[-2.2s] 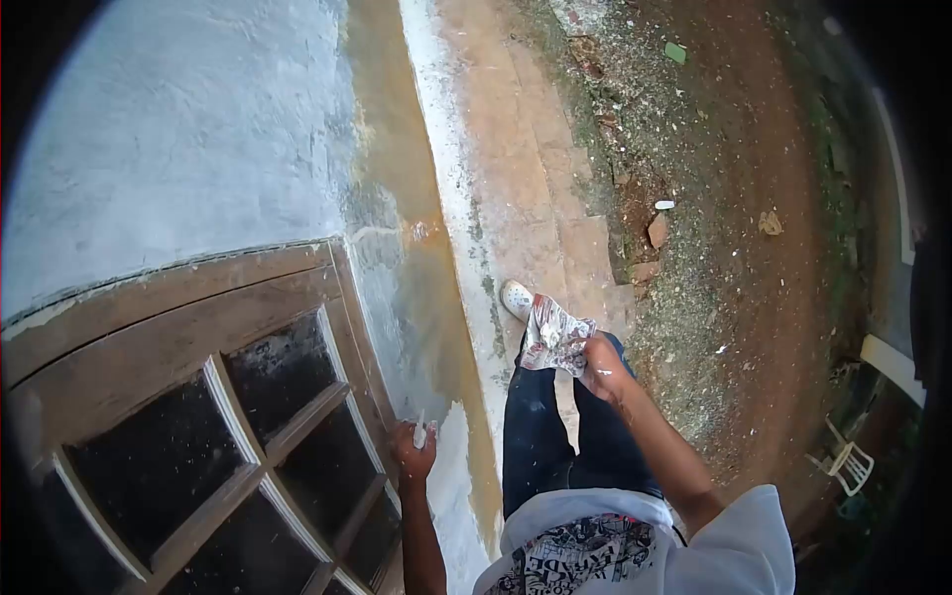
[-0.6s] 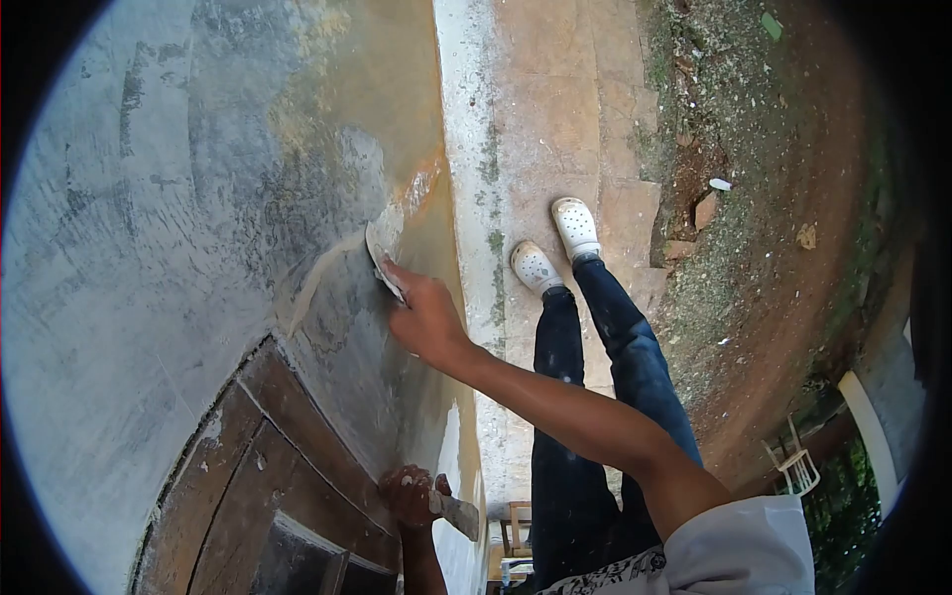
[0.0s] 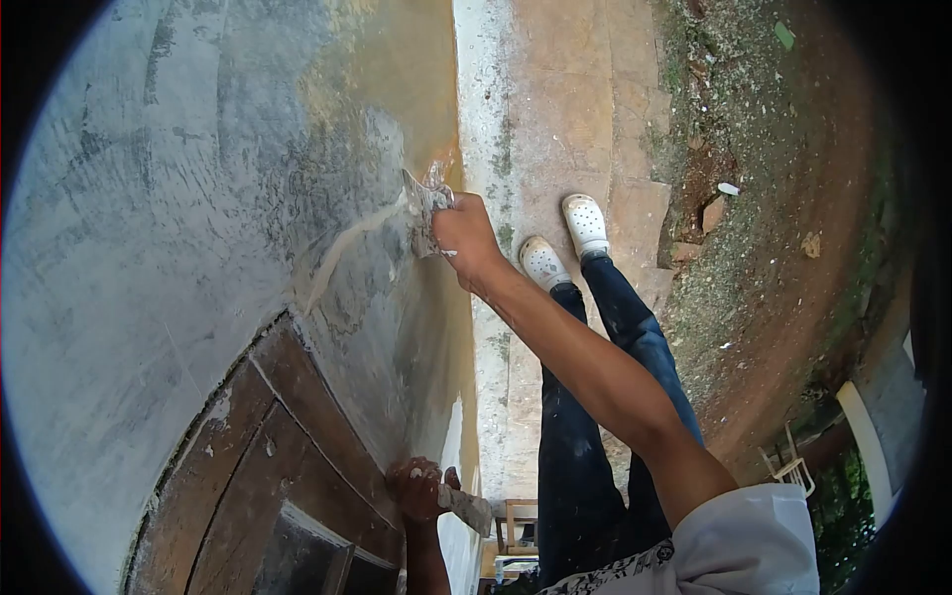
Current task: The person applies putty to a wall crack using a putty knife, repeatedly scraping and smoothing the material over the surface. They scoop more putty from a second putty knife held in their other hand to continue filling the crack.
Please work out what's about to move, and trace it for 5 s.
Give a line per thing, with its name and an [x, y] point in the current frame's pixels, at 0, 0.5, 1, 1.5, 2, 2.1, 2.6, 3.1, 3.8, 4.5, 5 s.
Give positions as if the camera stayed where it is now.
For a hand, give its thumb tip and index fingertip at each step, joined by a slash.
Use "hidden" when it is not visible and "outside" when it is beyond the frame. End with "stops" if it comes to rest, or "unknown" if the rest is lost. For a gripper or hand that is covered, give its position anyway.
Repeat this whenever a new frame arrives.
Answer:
wide red putty scraper: [425, 211] [450, 189] [464, 240] [415, 236] [412, 218] [410, 259] [427, 194] [398, 279] [433, 308] [427, 305] [418, 287]
right hand: [440, 224]/[423, 223] [451, 222]/[435, 192] [471, 258]/[448, 235] [442, 243]/[422, 242] [425, 260]/[412, 224] [433, 289]/[418, 255] [438, 190]/[423, 182] [427, 301]/[403, 271] [462, 312]/[432, 284] [457, 296]/[421, 285] [446, 303]/[419, 281]

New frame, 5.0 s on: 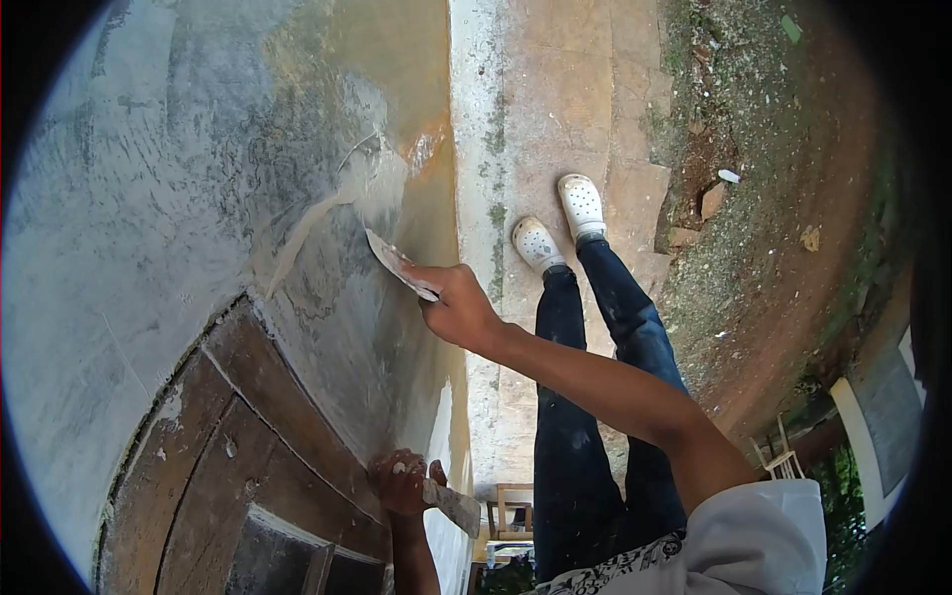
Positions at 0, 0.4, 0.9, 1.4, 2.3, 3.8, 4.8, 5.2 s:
wide red putty scraper: [400, 266] [392, 168] [421, 162] [404, 155] [425, 172] [407, 167] [436, 216] [424, 290]
right hand: [430, 284]/[401, 260] [413, 187]/[397, 191] [437, 209]/[409, 185] [435, 203]/[408, 163] [451, 218]/[419, 190] [444, 191]/[412, 159] [450, 233]/[423, 201] [456, 288]/[424, 265]

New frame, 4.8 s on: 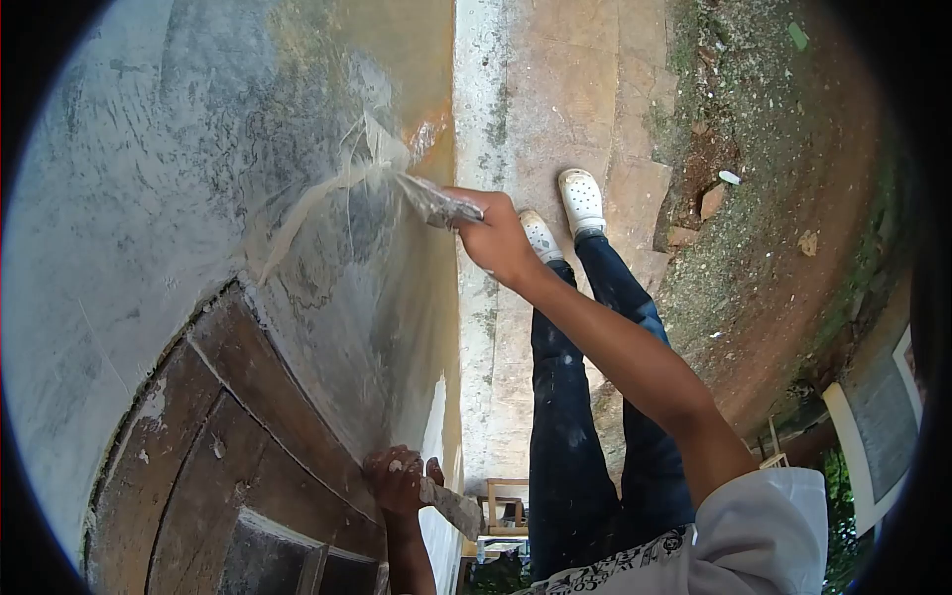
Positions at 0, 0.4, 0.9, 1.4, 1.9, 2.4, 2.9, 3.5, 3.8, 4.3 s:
wide red putty scraper: [439, 204] [425, 280] [512, 238] [591, 256] [601, 257] [391, 158] [418, 143] [425, 208] [394, 239] [405, 263]
narrow metal putty knife: [451, 506] [451, 505] [448, 436] [521, 344] [474, 328] [360, 409] [375, 448] stops
left hand: [429, 457]/[420, 462] [428, 458]/[419, 464] [468, 432]/[456, 433] [541, 380]/[528, 372] [510, 358]/[502, 353] [398, 423]/[395, 423] [412, 457]/[403, 444] stops
right hand: [453, 222]/[426, 188] [457, 279]/[425, 255] [539, 249]/[510, 226] [615, 284]/[595, 238] [622, 283]/[603, 237] [422, 204]/[400, 160] [435, 168]/[418, 140] [456, 230]/[417, 198] [426, 273]/[398, 237] [439, 287]/[403, 253]

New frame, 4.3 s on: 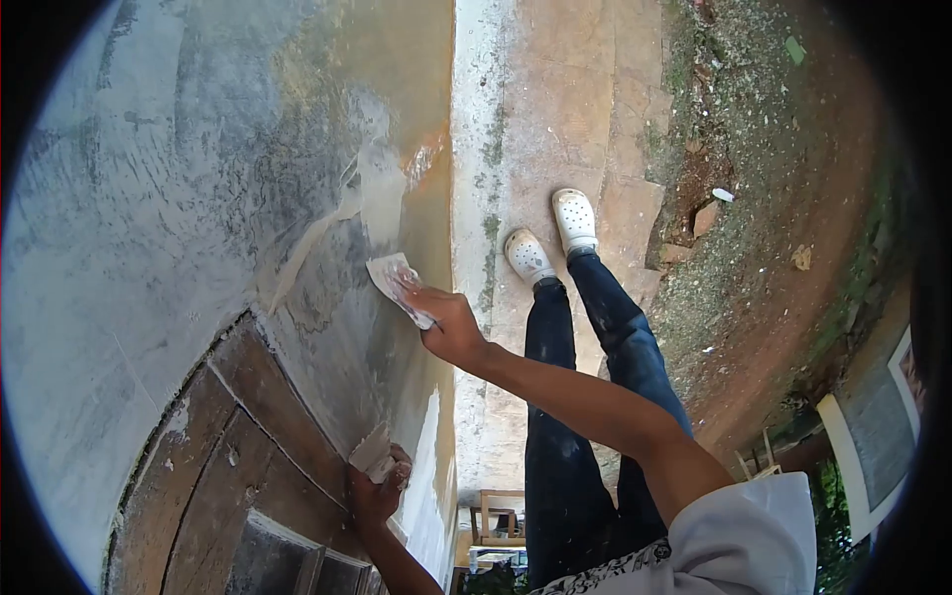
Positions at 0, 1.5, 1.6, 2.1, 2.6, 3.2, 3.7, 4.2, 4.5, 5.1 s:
wide red putty scraper: [400, 287] [422, 343] [440, 305] [401, 221] [433, 181] [383, 199] [415, 137] [439, 215] [412, 189] [369, 249]
right hand: [432, 310]/[398, 278] [451, 345]/[420, 327] [461, 315]/[436, 302] [422, 231]/[411, 240] [447, 226]/[418, 198] [407, 239]/[391, 197] [438, 194]/[417, 153] [460, 246]/[432, 224] [429, 193]/[416, 196] [406, 250]/[369, 231]

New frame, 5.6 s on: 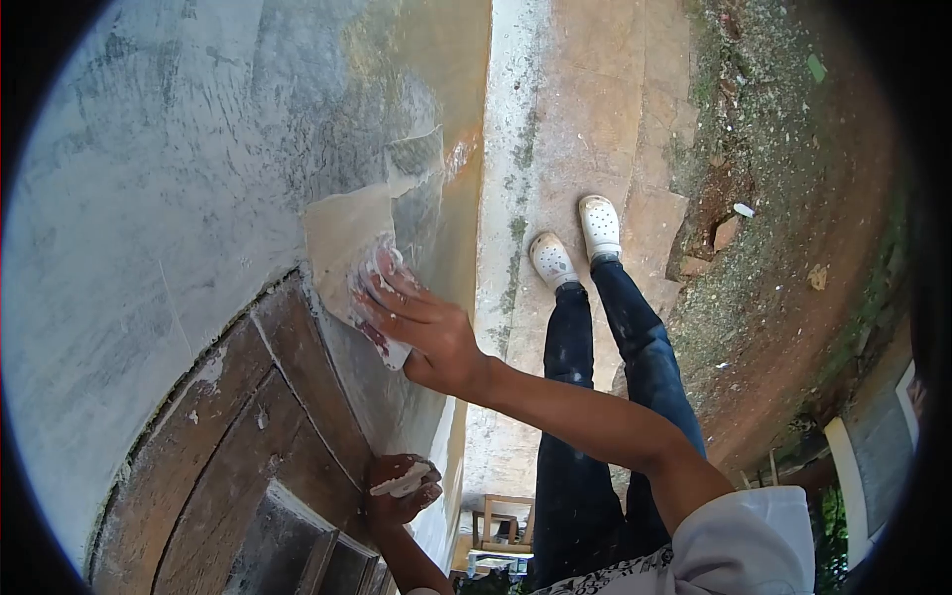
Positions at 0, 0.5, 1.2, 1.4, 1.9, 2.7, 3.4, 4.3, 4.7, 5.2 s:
wide red putty scraper: [370, 297] [355, 229] [396, 320] [470, 247] [433, 113] [512, 135] [458, 263] [434, 336] [384, 308] [348, 317]
narrow metal putty knife: [402, 480] [390, 485] [373, 476] [374, 474] [381, 470] [388, 464] [388, 477] [382, 474] [388, 485] [389, 501]
left hand: [430, 485]/[415, 464] [429, 492]/[415, 465] [419, 498]/[405, 467] [419, 496]/[405, 467] [423, 493]/[409, 468] [406, 482]/[402, 459] [427, 487]/[404, 459] [423, 488]/[405, 459] [429, 500]/[415, 472] [434, 515]/[432, 493]
right hand: [420, 333]/[365, 298] [414, 273]/[354, 224] [444, 351]/[390, 322] [497, 286]/[466, 249] [446, 120]/[420, 114] [543, 145]/[507, 119] [486, 289]/[457, 248] [464, 355]/[430, 318] [419, 351]/[380, 302] [406, 363]/[349, 319]

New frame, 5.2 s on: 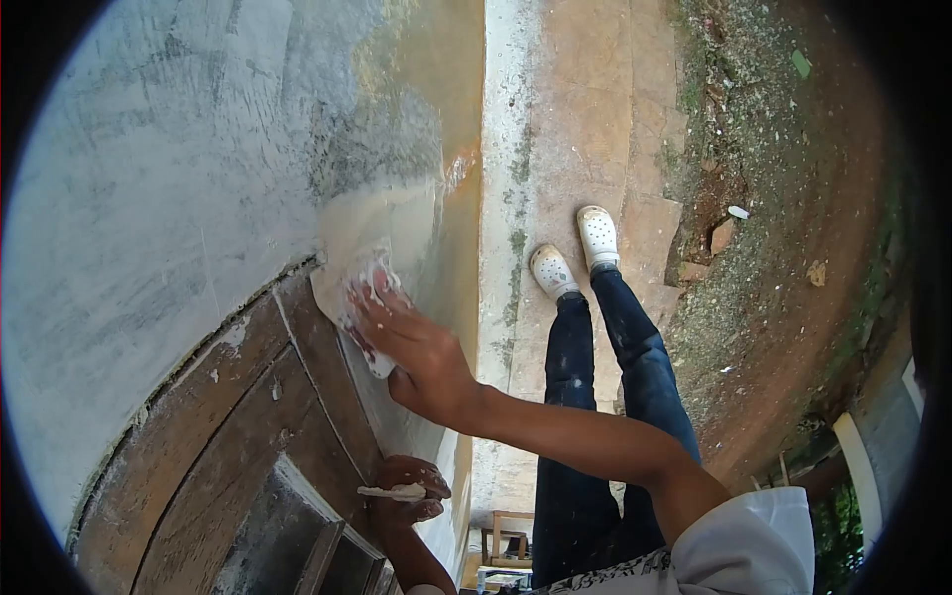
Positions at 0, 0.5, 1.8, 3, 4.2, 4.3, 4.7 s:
wide red putty scraper: [357, 306] [377, 242] [400, 369] [437, 282] [532, 260] [546, 277] [547, 323]
narrow metal putty knife: [394, 492] [397, 498] [398, 504] [396, 507] [462, 400] [480, 386] [515, 391]
left hand: [439, 505]/[437, 485] [451, 533]/[447, 512] [439, 515]/[436, 492] [439, 511]/[437, 486] [469, 431]/[470, 416] [487, 415]/[490, 403] [529, 393]/[533, 390]
right hand: [411, 352]/[358, 306] [426, 300]/[388, 244] [438, 398]/[393, 369] [459, 314]/[438, 283] [558, 283]/[543, 260] [571, 306]/[553, 281] [602, 348]/[551, 328]

